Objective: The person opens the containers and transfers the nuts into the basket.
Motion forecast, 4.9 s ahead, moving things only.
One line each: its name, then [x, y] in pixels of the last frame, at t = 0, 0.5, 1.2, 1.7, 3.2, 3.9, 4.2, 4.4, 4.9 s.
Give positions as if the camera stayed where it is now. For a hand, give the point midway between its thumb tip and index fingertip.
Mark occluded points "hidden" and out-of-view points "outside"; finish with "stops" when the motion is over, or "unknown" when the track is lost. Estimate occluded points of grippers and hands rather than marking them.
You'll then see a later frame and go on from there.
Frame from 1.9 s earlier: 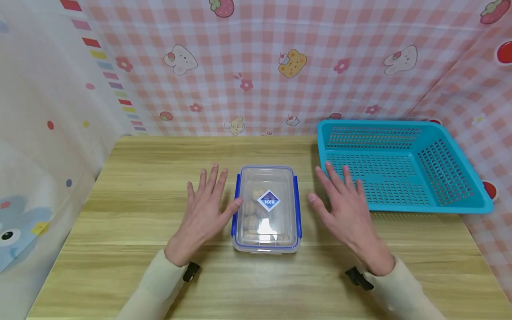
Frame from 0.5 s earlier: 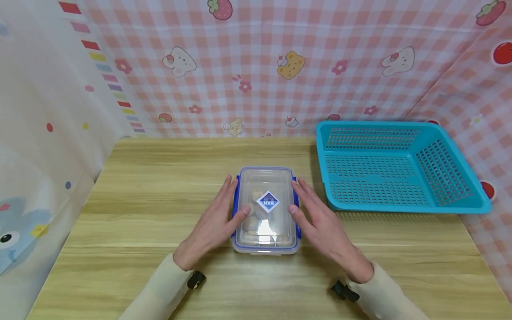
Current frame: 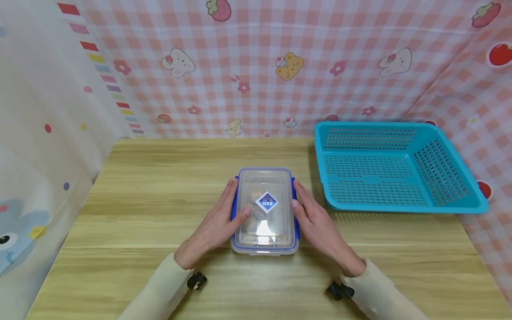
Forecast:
left hand: [243, 191] [244, 192] [244, 193] [243, 194] [234, 191] [233, 186] [227, 188] stops
right hand: [291, 188] [291, 186] [290, 184] [295, 185] [281, 190] [266, 195] stops

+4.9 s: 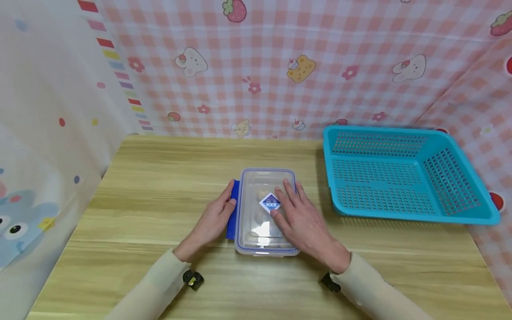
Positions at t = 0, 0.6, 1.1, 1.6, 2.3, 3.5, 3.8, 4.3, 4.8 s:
left hand: [234, 187] [234, 189] [234, 189] [235, 191] [243, 199] [242, 201] [241, 201] [241, 196] [236, 189]

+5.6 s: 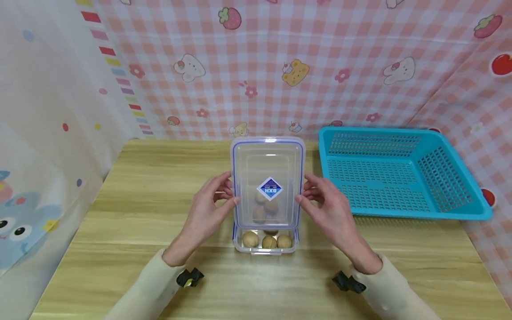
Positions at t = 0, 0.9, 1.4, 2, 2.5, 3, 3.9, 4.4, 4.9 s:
clear plastic lid with blue seal: [268, 185] [267, 190] [265, 185] [264, 186] [250, 189] [227, 193] [188, 204] [175, 214] [172, 219]
left hand: [236, 184] [233, 186] [230, 183] [228, 185] [217, 187] [196, 191] [160, 200] [148, 206] [147, 210]
right hand: [297, 185] [298, 187] [296, 186] [294, 186] [282, 186] [258, 190] [218, 202] [205, 212] [201, 218]

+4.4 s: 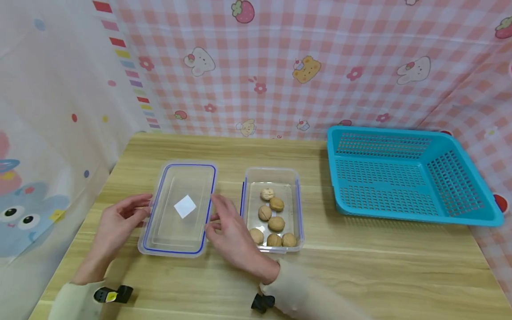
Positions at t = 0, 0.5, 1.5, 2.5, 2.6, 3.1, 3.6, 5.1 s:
clear plastic lid with blue seal: [181, 208] [177, 213] [183, 218] stops
left hand: [154, 200] [153, 203] [160, 208] [178, 194] [184, 195] [219, 200] [243, 204] [250, 208]
right hand: [211, 207] [206, 213] [207, 218] [228, 211] [234, 211] [256, 207] [268, 194] [262, 189]

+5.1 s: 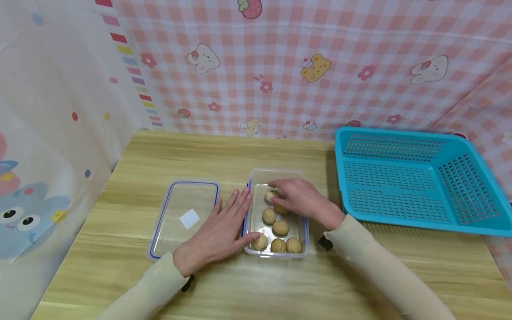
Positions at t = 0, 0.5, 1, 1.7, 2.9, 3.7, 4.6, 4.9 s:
pale walnut: [271, 196] [271, 197] [270, 196] [285, 191] [364, 169] [363, 186] [361, 194] [360, 193]
right hand: [266, 191] [266, 193] [266, 192] [280, 190] [354, 168] [352, 183] [351, 190] [352, 189]

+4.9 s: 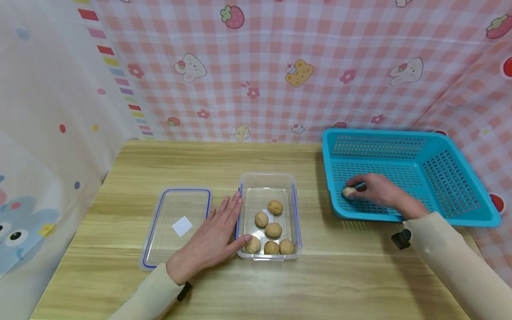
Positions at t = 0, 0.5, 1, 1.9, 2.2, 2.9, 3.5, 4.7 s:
right hand: [341, 189] [346, 180] [348, 173] [318, 188] [300, 195] [264, 207] [253, 210] [253, 216]

